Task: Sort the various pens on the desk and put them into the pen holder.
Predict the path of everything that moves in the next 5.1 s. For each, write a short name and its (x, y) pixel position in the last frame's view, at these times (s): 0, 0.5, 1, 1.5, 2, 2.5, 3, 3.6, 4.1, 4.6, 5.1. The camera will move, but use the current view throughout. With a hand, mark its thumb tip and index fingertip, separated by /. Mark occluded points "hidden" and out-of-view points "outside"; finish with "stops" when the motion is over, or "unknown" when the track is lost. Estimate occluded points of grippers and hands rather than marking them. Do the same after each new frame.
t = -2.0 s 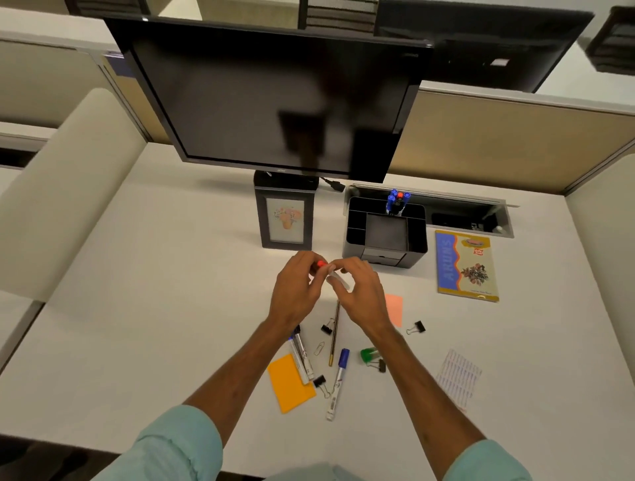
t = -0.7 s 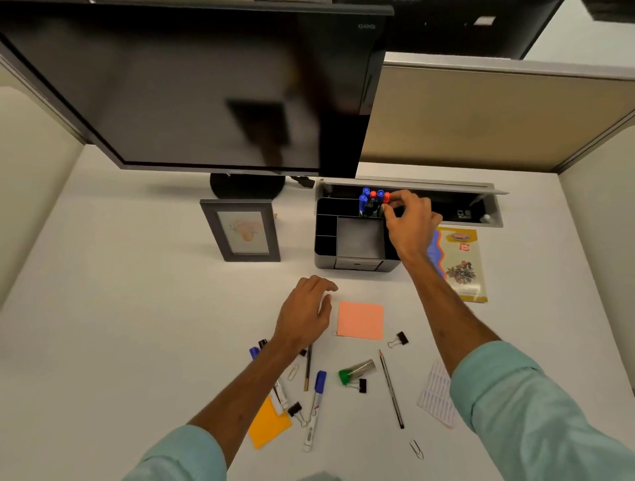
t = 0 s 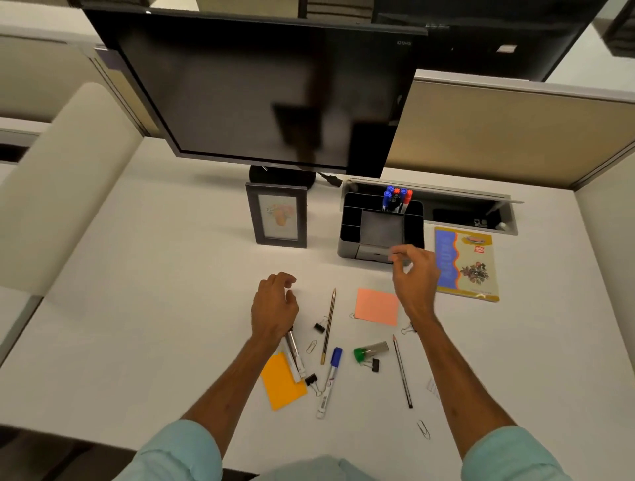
blue-capped white marker: (290, 359) (290, 359) (279, 341) (325, 288) (432, 211) (407, 195) (400, 204) stops
black-capped white marker: (295, 351) (295, 351) (295, 351) (295, 351) (295, 351) (295, 351) (295, 351) (295, 351) (298, 363) (295, 352) (358, 293)
left hand: (289, 292)/(293, 280) (281, 328)/(270, 321) (279, 324)/(269, 312) (332, 288)/(320, 274) (356, 287)/(361, 268) (343, 286)/(347, 269) (330, 286)/(336, 273) (300, 327)/(281, 307) (291, 335)/(273, 324) (292, 325)/(284, 318) (356, 277)/(353, 261)
right hand: (400, 258)/(395, 251) (353, 315)/(341, 309) (328, 326)/(316, 320) (326, 300)/(328, 284) (436, 208)/(445, 198) (408, 199)/(414, 194) (422, 221)/(422, 214) (353, 318)/(348, 315) (338, 337)/(332, 335) (343, 327)/(337, 325) (356, 282)/(355, 269)

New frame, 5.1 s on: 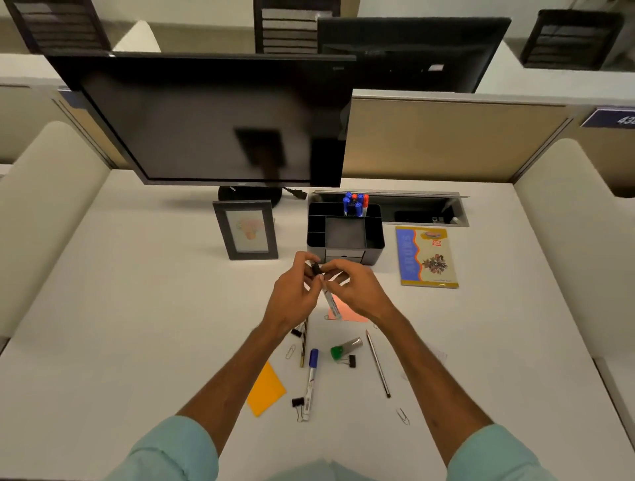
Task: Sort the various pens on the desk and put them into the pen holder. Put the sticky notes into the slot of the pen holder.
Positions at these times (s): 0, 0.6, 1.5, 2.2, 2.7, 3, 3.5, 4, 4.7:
black-capped white marker: (327, 292) (383, 211) hidden hidden hidden hidden hidden hidden hidden
blue-capped white marker: (310, 384) (310, 384) (310, 384) (310, 381) (318, 358) (333, 319) (389, 202) (374, 201) (372, 204)
left hand: (322, 276)/(318, 261) (340, 277)/(347, 266) (324, 299)/(331, 288) (319, 365)/(298, 360) (324, 353)/(315, 356) (341, 326)/(331, 319) (345, 290)/(342, 274) (323, 291)/(324, 277) (344, 311)/(340, 284)
right hand: (323, 280)/(322, 269) (387, 204)/(391, 196) (379, 221)/(379, 209) (344, 314)/(339, 307) (343, 329)/(340, 328) (334, 309)/(337, 303) (397, 196)/(400, 189) (376, 198)/(379, 194) (394, 253)/(389, 246)

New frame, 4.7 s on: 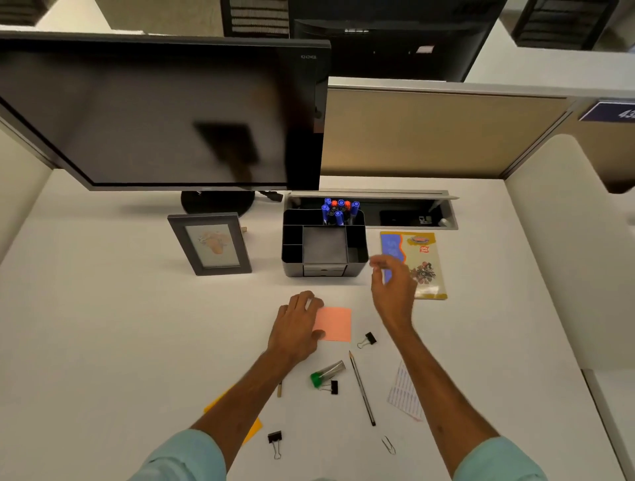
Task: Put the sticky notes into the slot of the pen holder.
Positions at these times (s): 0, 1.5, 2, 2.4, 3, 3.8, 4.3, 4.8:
pink sticky note pad: (333, 323) (359, 236) (350, 245) stops
sticky note pad with printed white backing: (406, 394) (406, 394) (406, 394) (406, 394) (419, 390) (399, 321) (365, 239) (351, 242)
left hand: (325, 332)/(320, 301) (311, 311)/(314, 290) (307, 316)/(311, 296) (358, 346)/(368, 329) (417, 400)/(419, 357) (378, 320)/(371, 318) (302, 314)/(307, 303) (258, 315)/(265, 306)
right hand: (378, 270)/(373, 261) (367, 230)/(369, 233) (360, 239)/(362, 245) (432, 304)/(427, 308) (472, 379)/(468, 384) (416, 334)/(417, 335) (376, 236)/(380, 244) (357, 246)/(359, 256)

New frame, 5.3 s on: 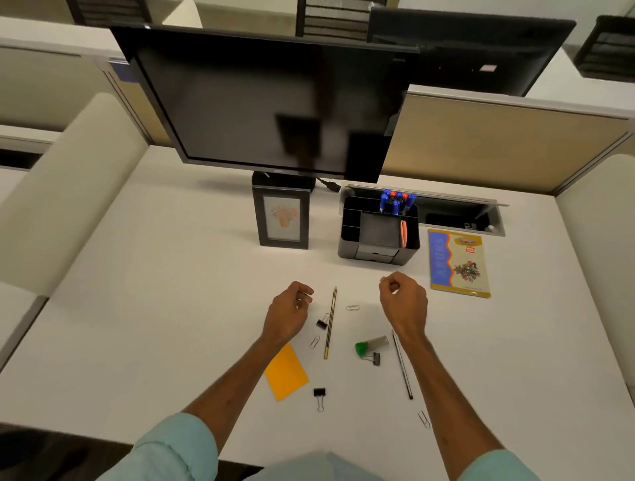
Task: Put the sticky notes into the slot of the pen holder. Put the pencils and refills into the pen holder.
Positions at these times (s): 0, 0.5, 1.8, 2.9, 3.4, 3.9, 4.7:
orange sticky note pad: (285, 372) (285, 373) (348, 292) (408, 230) (406, 236) stops
dark pencil with gold end: (330, 322) (330, 322) (330, 322) (330, 322) (330, 322) (334, 324) (339, 311)
left hand: (304, 297)/(310, 293) (294, 362)/(274, 323) (333, 289)/(324, 283) (358, 293)/(365, 282) (355, 302)/(362, 292) (334, 304)/(325, 307) (344, 291)/(336, 294)
right hand: (387, 280)/(385, 290) (338, 323)/(340, 333) (369, 293)/(369, 304) (412, 231)/(416, 240) (425, 274)/(426, 290) (402, 313)/(405, 329) (383, 292)/(384, 306)

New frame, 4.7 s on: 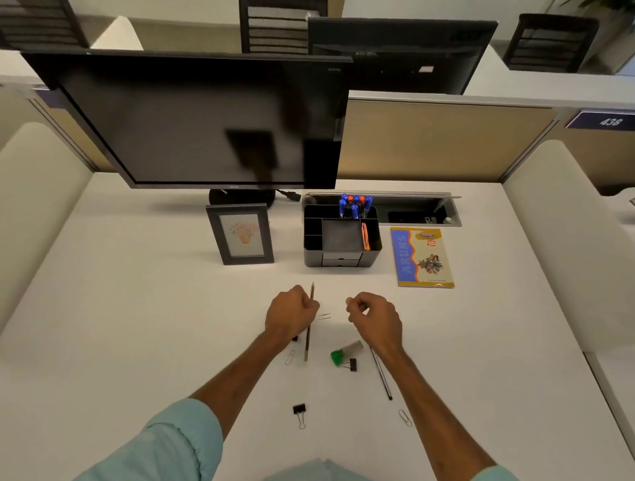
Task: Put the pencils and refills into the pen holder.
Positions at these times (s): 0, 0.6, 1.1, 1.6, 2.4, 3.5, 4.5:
dark pencil with gold end: (310, 322) (320, 221) (312, 206) (317, 211) (304, 212) stops
grey striped pencil: (380, 369) (380, 369) (380, 369) (380, 369) (380, 375) (375, 322) (312, 204)
left hand: (312, 302)/(305, 305) (309, 275)/(301, 248) (306, 285)/(303, 254) (310, 287)/(306, 256) (379, 354)/(376, 335) (379, 344)/(371, 305) (297, 293)/(299, 279)
right hand: (350, 298)/(352, 311) (334, 203)/(337, 201) (315, 202)/(319, 199) (323, 210)/(324, 204) (402, 316)/(399, 312) (386, 315)/(384, 312) (313, 202)/(315, 199)

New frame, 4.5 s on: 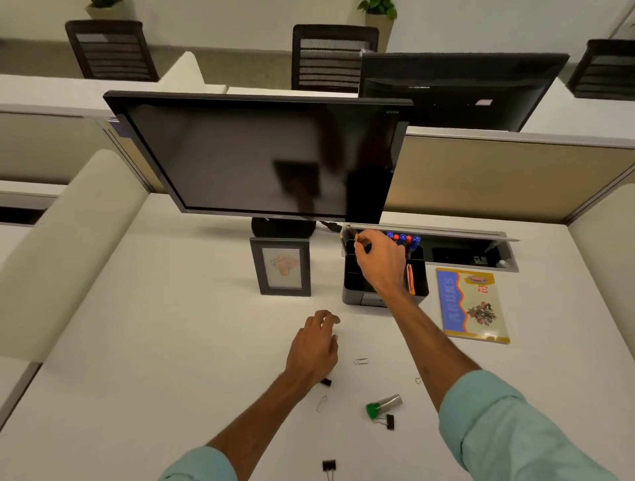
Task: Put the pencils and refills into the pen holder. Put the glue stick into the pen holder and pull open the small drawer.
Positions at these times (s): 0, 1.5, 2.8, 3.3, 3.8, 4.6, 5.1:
green-capped glue stick: (383, 406) (381, 378) (369, 273) stops
left hand: (334, 335)/(337, 319) (378, 378)/(381, 366) (347, 300)/(352, 270) (349, 314)/(354, 282) (362, 321)/(361, 276) (350, 321)/(358, 277) (346, 322)/(358, 277)
right hand: (358, 241)/(360, 237) (403, 386)/(395, 376) (364, 285)/(370, 253) (381, 286)/(387, 266) (386, 328)/(380, 322) (375, 302)/(373, 302) (383, 305)/(375, 311)

